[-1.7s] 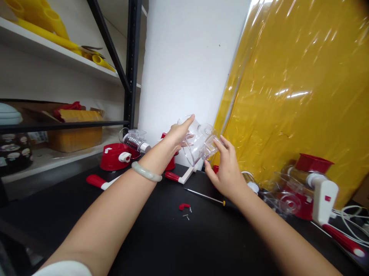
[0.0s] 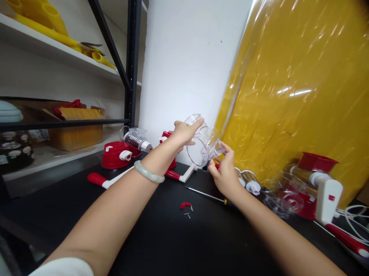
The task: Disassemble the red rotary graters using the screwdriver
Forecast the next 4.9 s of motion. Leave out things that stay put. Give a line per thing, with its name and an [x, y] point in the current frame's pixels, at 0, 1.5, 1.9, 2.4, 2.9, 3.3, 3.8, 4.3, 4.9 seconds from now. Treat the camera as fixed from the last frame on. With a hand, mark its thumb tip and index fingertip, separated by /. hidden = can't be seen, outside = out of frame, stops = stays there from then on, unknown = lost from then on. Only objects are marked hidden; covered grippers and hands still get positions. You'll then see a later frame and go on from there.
clear plastic grater housing: [201, 143] [211, 130] [210, 135] [185, 139] [194, 144] [190, 139] [172, 142] [159, 141] [162, 146]
black and yellow screwdriver: [219, 200] [219, 200] [219, 200] [219, 200] [219, 200] [219, 200] [220, 195] [217, 189] [214, 192]
left hand: [203, 118]/[189, 122] [205, 111]/[199, 110] [213, 161]/[200, 137] [200, 158]/[192, 146] [204, 163]/[197, 150] [197, 155]/[195, 148] [182, 155]/[176, 147] [170, 152]/[169, 146] [173, 159]/[182, 155]
right hand: [210, 162]/[219, 143] [230, 145]/[218, 139] [229, 147]/[211, 143] [234, 154]/[220, 148] unknown

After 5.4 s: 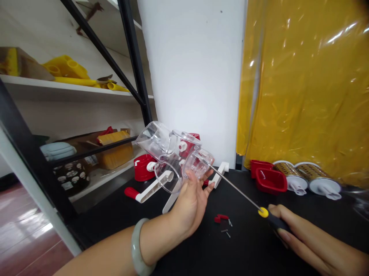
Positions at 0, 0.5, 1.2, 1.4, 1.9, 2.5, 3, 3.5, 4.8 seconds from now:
clear plastic grater housing: [172, 154] [170, 154] [196, 112] [188, 116] [180, 114] [233, 97] [222, 98] [217, 99] [218, 97]
black and yellow screwdriver: [257, 206] [255, 208] [246, 188] [237, 190] [220, 185] [251, 181] [246, 177] [243, 178] [245, 180]
left hand: [186, 168]/[210, 160] [191, 171]/[211, 164] [222, 135]/[206, 126] [210, 135]/[200, 129] [203, 136]/[192, 125] [254, 119]/[236, 111] [237, 120]/[225, 113] stops
right hand: [283, 241]/[267, 213] [273, 234]/[265, 213] [243, 210]/[246, 206] [236, 211]/[246, 203] [226, 205]/[224, 199] [238, 197]/[232, 185] [232, 193]/[230, 178] [231, 198]/[225, 170] [233, 200]/[230, 161]

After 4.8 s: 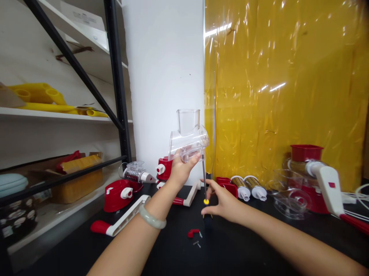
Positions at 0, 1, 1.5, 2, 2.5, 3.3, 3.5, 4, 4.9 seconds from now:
right hand: [203, 215]/[201, 181] [207, 211]/[199, 183] [207, 209]/[200, 181] [205, 212]/[200, 181] [207, 214]/[199, 182] [207, 213]/[200, 182] [207, 212]/[199, 185] [208, 217]/[197, 189] [208, 212]/[198, 189]

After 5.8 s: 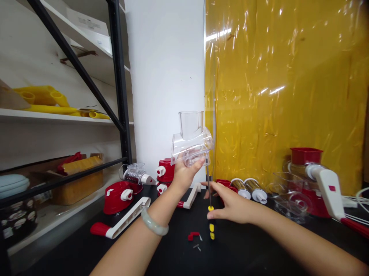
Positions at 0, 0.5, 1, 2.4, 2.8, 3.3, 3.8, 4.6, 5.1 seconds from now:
clear plastic grater housing: [192, 140] [192, 140] [192, 140] [181, 164] [182, 162] [191, 168] [197, 169] [197, 178] [201, 180]
black and yellow screwdriver: [210, 201] [210, 202] [210, 204] [237, 217] [206, 208] stops
left hand: [204, 157]/[198, 147] [204, 157]/[199, 148] [204, 157]/[199, 149] [189, 177]/[184, 173] [184, 174]/[183, 176] [198, 186]/[185, 174] [197, 184]/[193, 181] [194, 180]/[202, 186] [191, 179]/[203, 185]
right hand: [208, 219]/[200, 186] [209, 219]/[199, 187] [209, 223]/[196, 193] [245, 230]/[241, 223] [222, 215]/[219, 202] [204, 207]/[197, 182] [212, 194]/[201, 178] [209, 189]/[207, 167] [213, 188]/[207, 165]

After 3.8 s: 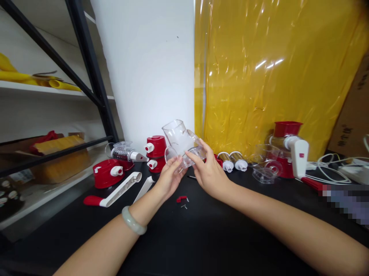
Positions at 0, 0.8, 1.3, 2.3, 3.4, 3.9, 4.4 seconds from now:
clear plastic grater housing: [182, 144] [182, 152] [185, 154] [172, 139] [179, 151] stops
left hand: [182, 157]/[179, 155] [179, 154]/[187, 159] [176, 153]/[188, 158] [179, 161]/[164, 148] [181, 156]/[177, 158] stops
right hand: [196, 166]/[185, 152] [193, 162]/[191, 141] [197, 160]/[191, 139] [206, 148]/[189, 152] [191, 169]/[198, 145] [193, 169]/[193, 146] [193, 168]/[190, 147]

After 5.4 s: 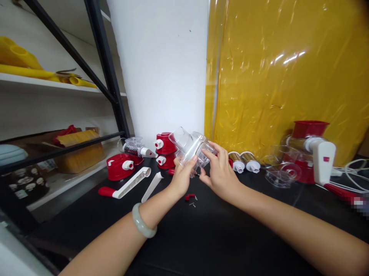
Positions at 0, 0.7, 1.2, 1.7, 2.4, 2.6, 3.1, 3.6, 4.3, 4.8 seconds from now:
clear plastic grater housing: [190, 149] [174, 127] [177, 138] [187, 148] [198, 158] [192, 158] [178, 148] [167, 146] [149, 155] [151, 155]
black and yellow screwdriver: [199, 175] [199, 175] [199, 175] [199, 175] [213, 180] [216, 181] [223, 184] [224, 176] [211, 182] [209, 185]
left hand: [197, 157]/[194, 155] [186, 150]/[167, 135] [184, 159]/[170, 141] [190, 167]/[178, 144] [193, 181]/[192, 166] [189, 173]/[187, 169] [175, 149]/[184, 152] [169, 155]/[175, 154] [156, 156]/[174, 152] [165, 155]/[180, 155]
right hand: [204, 168]/[202, 149] [219, 147]/[225, 119] [243, 137]/[235, 122] [221, 145]/[210, 142] [206, 183]/[208, 161] [197, 183]/[207, 157] [228, 185]/[232, 180] [231, 185]/[231, 184] [218, 192]/[217, 189] [215, 195]/[215, 195]

